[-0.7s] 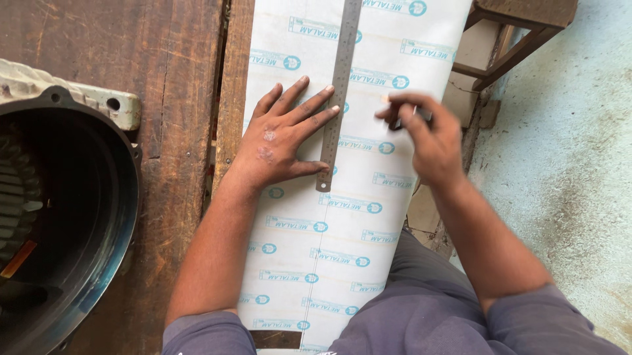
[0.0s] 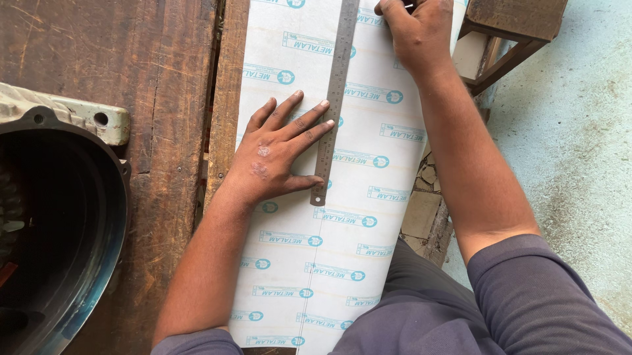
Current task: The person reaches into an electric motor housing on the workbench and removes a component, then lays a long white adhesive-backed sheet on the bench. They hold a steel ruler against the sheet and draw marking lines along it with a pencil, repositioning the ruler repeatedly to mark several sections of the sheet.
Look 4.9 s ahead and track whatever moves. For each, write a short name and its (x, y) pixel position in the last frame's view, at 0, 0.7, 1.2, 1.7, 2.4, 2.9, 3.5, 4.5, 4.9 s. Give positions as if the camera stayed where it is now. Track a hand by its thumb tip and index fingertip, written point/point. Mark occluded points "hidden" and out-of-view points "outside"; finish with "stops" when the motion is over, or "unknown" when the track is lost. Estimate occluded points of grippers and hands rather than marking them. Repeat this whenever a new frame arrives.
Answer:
steel ruler: (335, 97) (335, 97) (334, 104) (333, 113) (333, 109) (326, 89) outside outside outside
red and black pencil: (407, 6) (390, 6) hidden hidden (348, 194) (454, 85) outside outside outside
left hand: (319, 194)/(330, 124) (320, 194)/(331, 124) (320, 195)/(330, 123) (318, 192)/(331, 124) (316, 190)/(330, 122) (311, 143)/(321, 102) (321, 43)/outside (339, 58)/outside (340, 52)/outside

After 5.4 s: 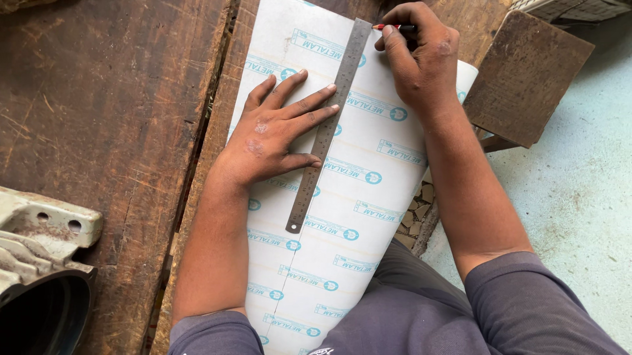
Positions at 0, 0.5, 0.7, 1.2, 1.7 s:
red and black pencil: (395, 28) (390, 43) (390, 43) (385, 45) (382, 52)
right hand: (391, 25)/(386, 24) (384, 40)/(381, 38) (383, 41)/(381, 39) (383, 46)/(380, 45) (379, 51)/(376, 48)

